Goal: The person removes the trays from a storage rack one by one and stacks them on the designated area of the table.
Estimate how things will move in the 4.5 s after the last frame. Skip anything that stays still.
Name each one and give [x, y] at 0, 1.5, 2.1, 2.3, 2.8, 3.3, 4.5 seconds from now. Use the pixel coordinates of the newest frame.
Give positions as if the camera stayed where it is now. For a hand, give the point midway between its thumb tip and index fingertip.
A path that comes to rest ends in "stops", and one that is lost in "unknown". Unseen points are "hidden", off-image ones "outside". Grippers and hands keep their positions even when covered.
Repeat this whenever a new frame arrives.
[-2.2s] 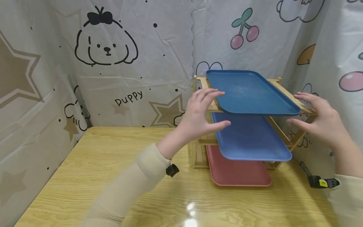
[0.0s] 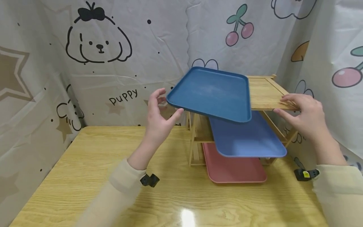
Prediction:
dark teal tray: [214, 92] [198, 91] [194, 90] [189, 88] [172, 87] [163, 85] [134, 104]
left hand: [175, 100] [164, 101] [169, 100] [161, 96] [135, 93] [120, 90] [90, 107]

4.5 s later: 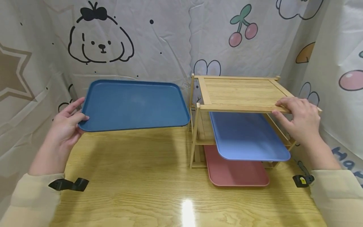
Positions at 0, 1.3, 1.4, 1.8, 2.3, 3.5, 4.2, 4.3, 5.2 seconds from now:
dark teal tray: [135, 105] [146, 141] stops
left hand: [91, 107] [111, 141] [113, 141] [113, 139] [114, 144] [122, 142] [153, 141] [159, 142] [209, 151]

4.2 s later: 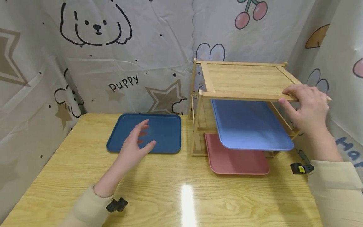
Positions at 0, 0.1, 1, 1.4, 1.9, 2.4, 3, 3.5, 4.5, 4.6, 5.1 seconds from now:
light blue tray: [248, 119] [248, 119] [248, 119] [248, 119] [247, 119] [245, 123] [239, 130] [237, 133] [237, 135] [236, 137] [236, 143]
left hand: [153, 131] [160, 132] [211, 141] [221, 140] [225, 133] [221, 137] [207, 142] [198, 142] [216, 153] [213, 153] [202, 152]

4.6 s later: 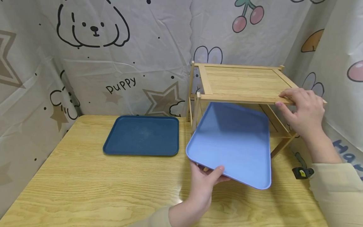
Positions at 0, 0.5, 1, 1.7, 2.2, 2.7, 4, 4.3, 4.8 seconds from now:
light blue tray: [234, 139] [234, 145] [233, 152] [225, 166] [207, 168] [187, 171] [128, 157] [129, 148] [135, 139]
left hand: [211, 156] [200, 155] [188, 154] [170, 148] [154, 146] [140, 144] [87, 138] [90, 133] [98, 125]

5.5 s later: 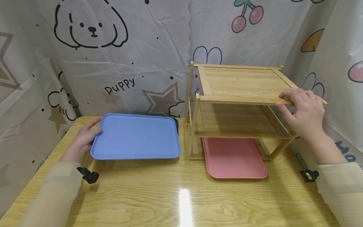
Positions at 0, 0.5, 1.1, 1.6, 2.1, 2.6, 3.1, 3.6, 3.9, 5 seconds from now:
left hand: [104, 123] [107, 123] [107, 128] [108, 132] [109, 134] [108, 130] [121, 126] [139, 130] [157, 140] [199, 158]

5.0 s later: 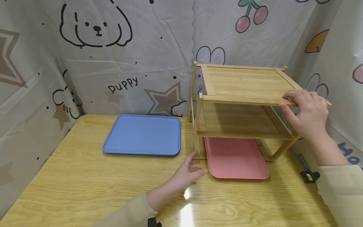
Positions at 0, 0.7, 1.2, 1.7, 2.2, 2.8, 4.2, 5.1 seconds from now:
pink tray: [235, 154] [235, 154] [235, 155] [231, 160] [227, 165] [225, 166] [222, 176] [210, 183]
left hand: [201, 158] [211, 162] [211, 163] [205, 166] [195, 165] [190, 167] [184, 172] [168, 162]

